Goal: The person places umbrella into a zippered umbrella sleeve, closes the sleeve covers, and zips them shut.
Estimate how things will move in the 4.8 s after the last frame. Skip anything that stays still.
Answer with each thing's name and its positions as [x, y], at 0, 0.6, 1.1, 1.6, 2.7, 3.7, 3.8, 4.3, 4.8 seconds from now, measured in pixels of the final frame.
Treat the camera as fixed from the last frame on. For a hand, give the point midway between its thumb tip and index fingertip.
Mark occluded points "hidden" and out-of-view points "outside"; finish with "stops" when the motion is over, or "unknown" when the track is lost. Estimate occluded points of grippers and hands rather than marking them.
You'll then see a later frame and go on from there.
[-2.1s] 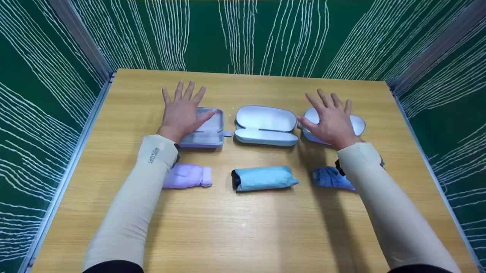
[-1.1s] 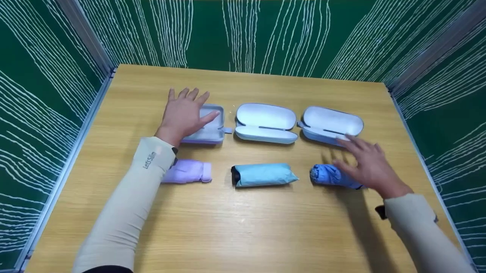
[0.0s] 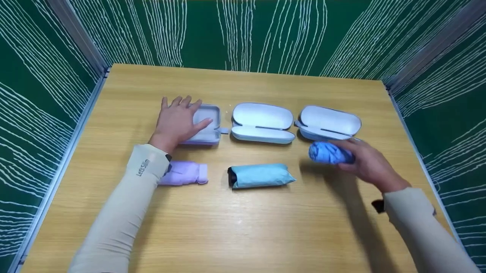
dark blue folded umbrella: [334, 153] [326, 121] [322, 134] [322, 135] [327, 128] [318, 139] [318, 139] hidden hidden
blue zippered umbrella case: [330, 125] [330, 125] [332, 126] [333, 126] [330, 126] [326, 134] stops
right hand: [341, 152] [335, 121] [330, 131] [330, 133] [338, 107] [338, 127] [338, 131] [341, 140] [345, 142]

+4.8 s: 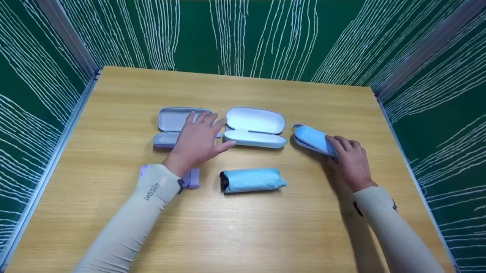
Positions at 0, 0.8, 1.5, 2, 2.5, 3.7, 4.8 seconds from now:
blue zippered umbrella case: [319, 142] [267, 134] [268, 127] [274, 135] [260, 136] [251, 134] [252, 125]
left hand: [240, 130] [270, 136] [263, 120] [264, 127] [256, 128] [252, 129] [259, 126]
right hand: [336, 146] [293, 139] [304, 121] [303, 122] [302, 137] [296, 140] [295, 138]

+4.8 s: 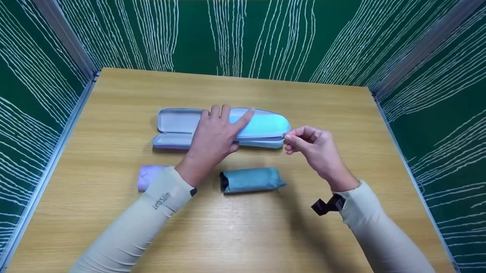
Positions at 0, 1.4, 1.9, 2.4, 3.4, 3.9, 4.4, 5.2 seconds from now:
blue zippered umbrella case: [251, 125] [257, 128] [260, 126] [265, 126] [261, 143] [253, 138] [247, 133] [244, 130]
left hand: [258, 126] [253, 132] [254, 131] [267, 133] [267, 145] [257, 138] [259, 141] [262, 143]

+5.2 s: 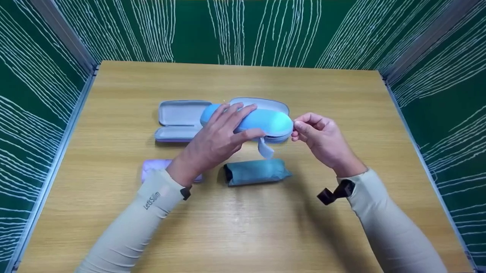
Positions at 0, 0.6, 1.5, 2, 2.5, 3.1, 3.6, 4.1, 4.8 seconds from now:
blue zippered umbrella case: [247, 121] [242, 118] [242, 119] [243, 121] [247, 122] [274, 112] [322, 120] [328, 124] [329, 124]
left hand: [266, 135] [265, 129] [268, 130] [267, 135] [268, 134] [261, 118] [252, 119] [249, 119] [242, 119]
right hand: [304, 124] [301, 126] [292, 132] [292, 126] [279, 125] [301, 119] [344, 121] [356, 129] [343, 128]

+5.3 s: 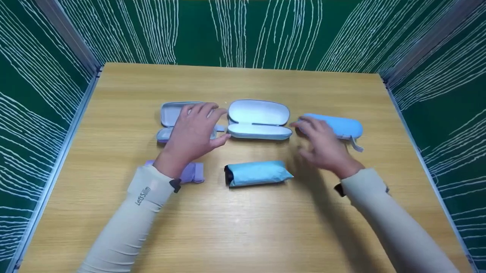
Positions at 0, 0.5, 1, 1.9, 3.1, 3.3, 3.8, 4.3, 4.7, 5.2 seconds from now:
teal folded umbrella with black end: [257, 173] [257, 173] [255, 176] [259, 119] [256, 133] [255, 135] [255, 135] [255, 135] [255, 135] hidden
mint zippered umbrella case: [259, 120] [259, 120] [259, 120] [259, 120] [258, 123] [258, 123] [257, 124] stops
left hand: [237, 121] [228, 125] [226, 127] [223, 127] [223, 129] [224, 129] [224, 130] [231, 132] [238, 134] [253, 135]
right hand: [304, 136] [262, 170] [264, 175] [267, 122] [266, 130] [268, 121] [272, 117] [273, 126] [272, 137] [275, 134]

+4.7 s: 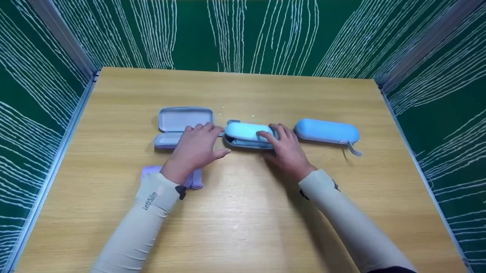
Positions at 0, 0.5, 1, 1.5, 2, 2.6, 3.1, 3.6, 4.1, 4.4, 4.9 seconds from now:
mint zippered umbrella case: [255, 136] [255, 135] [255, 137] [260, 127] [263, 135] [259, 133] [255, 138] [251, 137] [250, 133] [250, 130] [244, 127]
left hand: [236, 139] [251, 140] [257, 139] [265, 123] [265, 130] [266, 130] [262, 134] [255, 131] [255, 128] [256, 126] [255, 122]
right hand: [270, 143] [273, 139] [281, 143] [288, 139] [311, 121] [297, 135] [288, 138] [284, 147] [290, 145] stops

